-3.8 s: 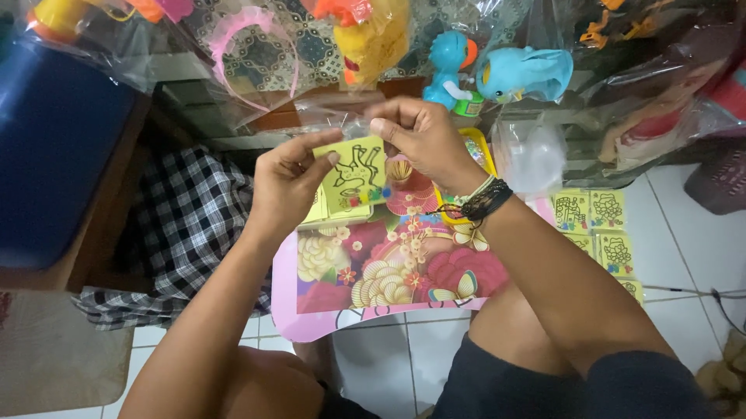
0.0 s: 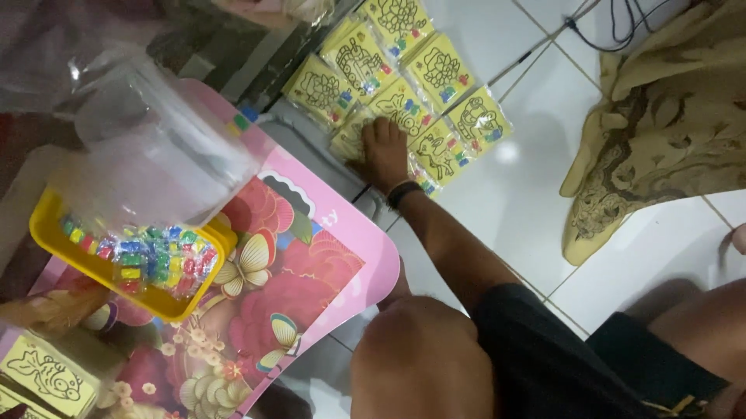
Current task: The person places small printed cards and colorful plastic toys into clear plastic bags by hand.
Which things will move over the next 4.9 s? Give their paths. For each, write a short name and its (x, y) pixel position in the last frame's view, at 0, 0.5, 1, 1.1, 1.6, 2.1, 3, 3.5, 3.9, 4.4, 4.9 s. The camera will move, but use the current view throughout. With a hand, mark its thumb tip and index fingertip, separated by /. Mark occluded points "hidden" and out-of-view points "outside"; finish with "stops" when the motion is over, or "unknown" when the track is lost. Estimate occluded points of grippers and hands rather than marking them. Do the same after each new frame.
clear plastic bag: hidden hidden hidden hidden (170, 100) outside outside outside outside outside outside
right hand: (350, 161)/(367, 129) (355, 150)/(360, 135) (138, 149)/(160, 119) (177, 170)/(192, 130) (171, 100)/(180, 86) outside outside outside (66, 354)/(31, 322) (77, 360)/(37, 329) (57, 354)/(51, 333)

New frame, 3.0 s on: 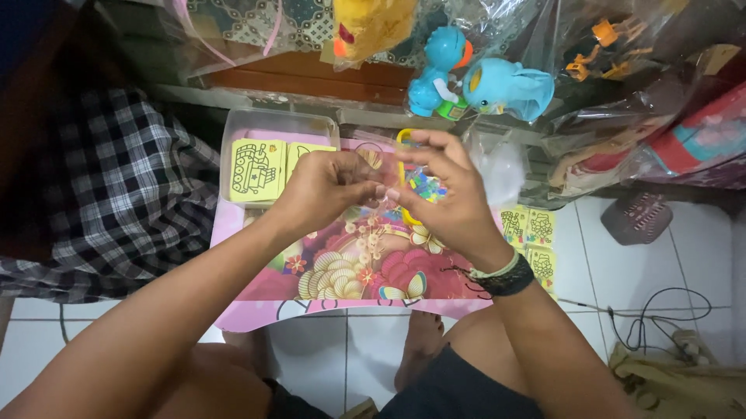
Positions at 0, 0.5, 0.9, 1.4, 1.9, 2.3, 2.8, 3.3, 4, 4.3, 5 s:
clear plastic bag: (375, 169) (326, 153) (243, 91) (252, 92) (256, 94) (258, 88) (262, 92) (262, 93) (263, 85) (304, 96) (367, 170)
yellow card with tank drawing: (258, 170) (258, 170) (258, 170) (258, 170) (258, 170) (258, 170) (258, 170) (258, 170) (271, 157) (384, 104) (432, 97)
left hand: (377, 192)/(378, 186) (320, 161)/(326, 152) (242, 125)/(235, 119) (245, 128)/(243, 119) (248, 129)/(245, 119) (249, 125)/(246, 118) (254, 129)/(250, 120) (255, 129)/(251, 125) (265, 122)/(258, 113) (301, 132)/(289, 130) (364, 169)/(370, 155)
right hand: (387, 191)/(396, 158) (369, 165)/(373, 163) (293, 166)/(303, 138) (279, 172)/(298, 142) (281, 159)/(295, 150) (309, 155)/(298, 127) (308, 155)/(301, 133) (298, 152)/(295, 131) (308, 141)/(310, 119) (436, 107)/(440, 107) (452, 108)/(453, 109)

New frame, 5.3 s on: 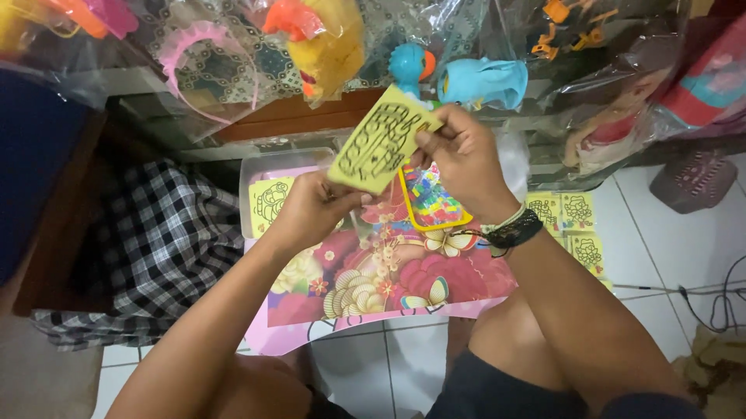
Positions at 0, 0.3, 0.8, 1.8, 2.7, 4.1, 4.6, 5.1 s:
clear plastic bag: (368, 204) (361, 199) (363, 199) (371, 191) (373, 175) (357, 176) stops
yellow card with tank drawing: (384, 140) (388, 127) (385, 127) (389, 148) (381, 158) (352, 184) (347, 197) (349, 196)
left hand: (370, 202)/(373, 190) (367, 203)/(373, 189) (365, 202)/(374, 185) (363, 200)/(365, 182) (364, 202)/(366, 191) (359, 194)/(358, 185) (358, 201)/(359, 191) (354, 205)/(357, 193)
right hand: (419, 132)/(421, 130) (428, 124)/(428, 125) (427, 123)/(431, 120) (418, 134)/(421, 132) (412, 137)/(412, 139) (383, 167)/(373, 141) (371, 177)/(366, 158) (377, 176)/(381, 157)

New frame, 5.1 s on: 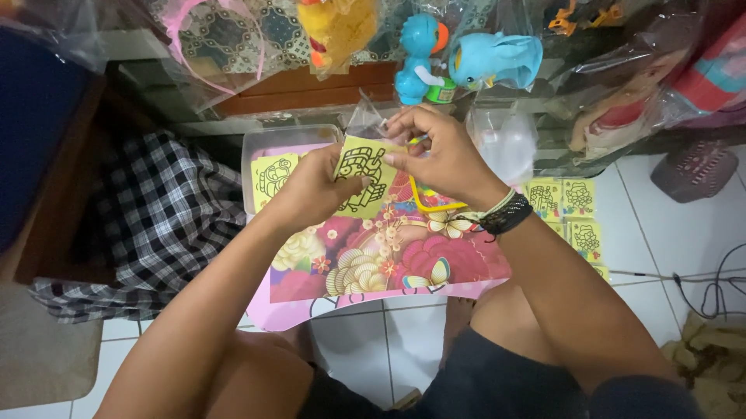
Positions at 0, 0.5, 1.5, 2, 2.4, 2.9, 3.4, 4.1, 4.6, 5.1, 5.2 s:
clear plastic bag: (364, 161) (360, 156) (339, 145) (360, 147) (369, 159) (372, 168) (372, 170) (317, 133) (308, 135) (302, 133) (300, 132)
yellow card with tank drawing: (365, 177) (356, 170) (335, 162) (356, 159) (366, 170) (368, 178) (369, 181) (313, 148) (306, 152) (302, 148) (300, 148)
small packet of colorful pieces: hidden hidden (435, 151) (423, 142) (406, 144) (398, 166) (384, 184) (318, 166) (314, 167) (308, 165) (305, 164)
left hand: (361, 187)/(364, 175) (358, 181)/(352, 173) (339, 170)/(333, 165) (354, 170)/(347, 157) (355, 183)/(355, 167) (358, 191)/(364, 167) (366, 191)/(369, 177) (320, 156)/(316, 146) (307, 158)/(304, 149) (300, 155)/(299, 144) (300, 156)/(298, 143)
right hand: (386, 158)/(391, 138) (390, 162)/(396, 156) (436, 168)/(435, 170) (435, 145)/(423, 140) (416, 140)/(406, 130) (399, 166)/(404, 159) (397, 145)/(398, 138) (380, 151)/(374, 151) (366, 174)/(371, 175) (371, 171)/(369, 171) (373, 162)/(369, 165)

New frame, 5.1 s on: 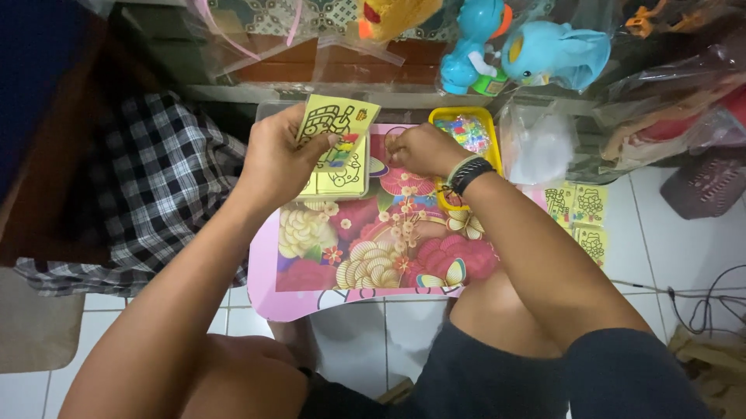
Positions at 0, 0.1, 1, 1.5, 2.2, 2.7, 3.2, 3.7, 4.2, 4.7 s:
clear plastic bag: (338, 114) (336, 113) (340, 115) (361, 112) (410, 140) (410, 144) (408, 148) (418, 152) (426, 145) (421, 137)
yellow card with tank drawing: (336, 132) (333, 130) (336, 134) (357, 128) (405, 149) (405, 154) (404, 159) (413, 163) (420, 157) (416, 151)
small packet of colorful pieces: (340, 150) (338, 149) (342, 151) (361, 146) hidden hidden hidden (415, 177) (424, 174) (431, 170)
small wooden stick: hidden hidden hidden hidden (486, 111) (458, 134) (457, 133) (438, 151) hidden hidden
left hand: (333, 139)/(332, 126) (333, 140)/(332, 125) (333, 139)/(332, 124) (355, 139)/(352, 127) (396, 163)/(395, 140) (402, 166)/(395, 149) (401, 172)/(401, 153) (410, 176)/(408, 161) (412, 166)/(413, 152) (414, 160)/(412, 147)
right hand: (396, 158)/(393, 158) (399, 149)/(393, 151) (402, 140)/(403, 141) (419, 127)/(417, 121) (507, 111)/(504, 110) (476, 123)/(476, 122) (481, 120)/(481, 120) (445, 151)/(446, 145) (457, 139)/(466, 134) (462, 123)/(463, 113)

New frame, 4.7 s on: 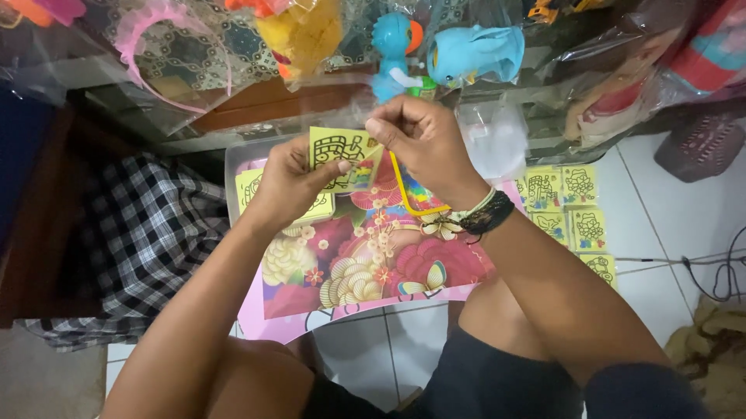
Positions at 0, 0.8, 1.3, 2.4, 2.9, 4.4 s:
clear plastic bag: (344, 145) (352, 164) (359, 150) (350, 150) (361, 161) (612, 303)
yellow card with tank drawing: (343, 159) (352, 177) (359, 164) (351, 160) (361, 163) (612, 303)
small packet of colorful pieces: (361, 173) (372, 190) (375, 183) (370, 170) (381, 173) (616, 319)
left hand: (348, 167)/(344, 156) (329, 140)/(337, 135) (332, 142)/(325, 110) (334, 152)/(332, 131) (340, 152)/(334, 142) unknown
right hand: (370, 126)/(372, 116) (371, 139)/(367, 137) (386, 108)/(385, 121) (375, 138)/(372, 124) (377, 132)/(379, 132) (634, 308)/(638, 308)

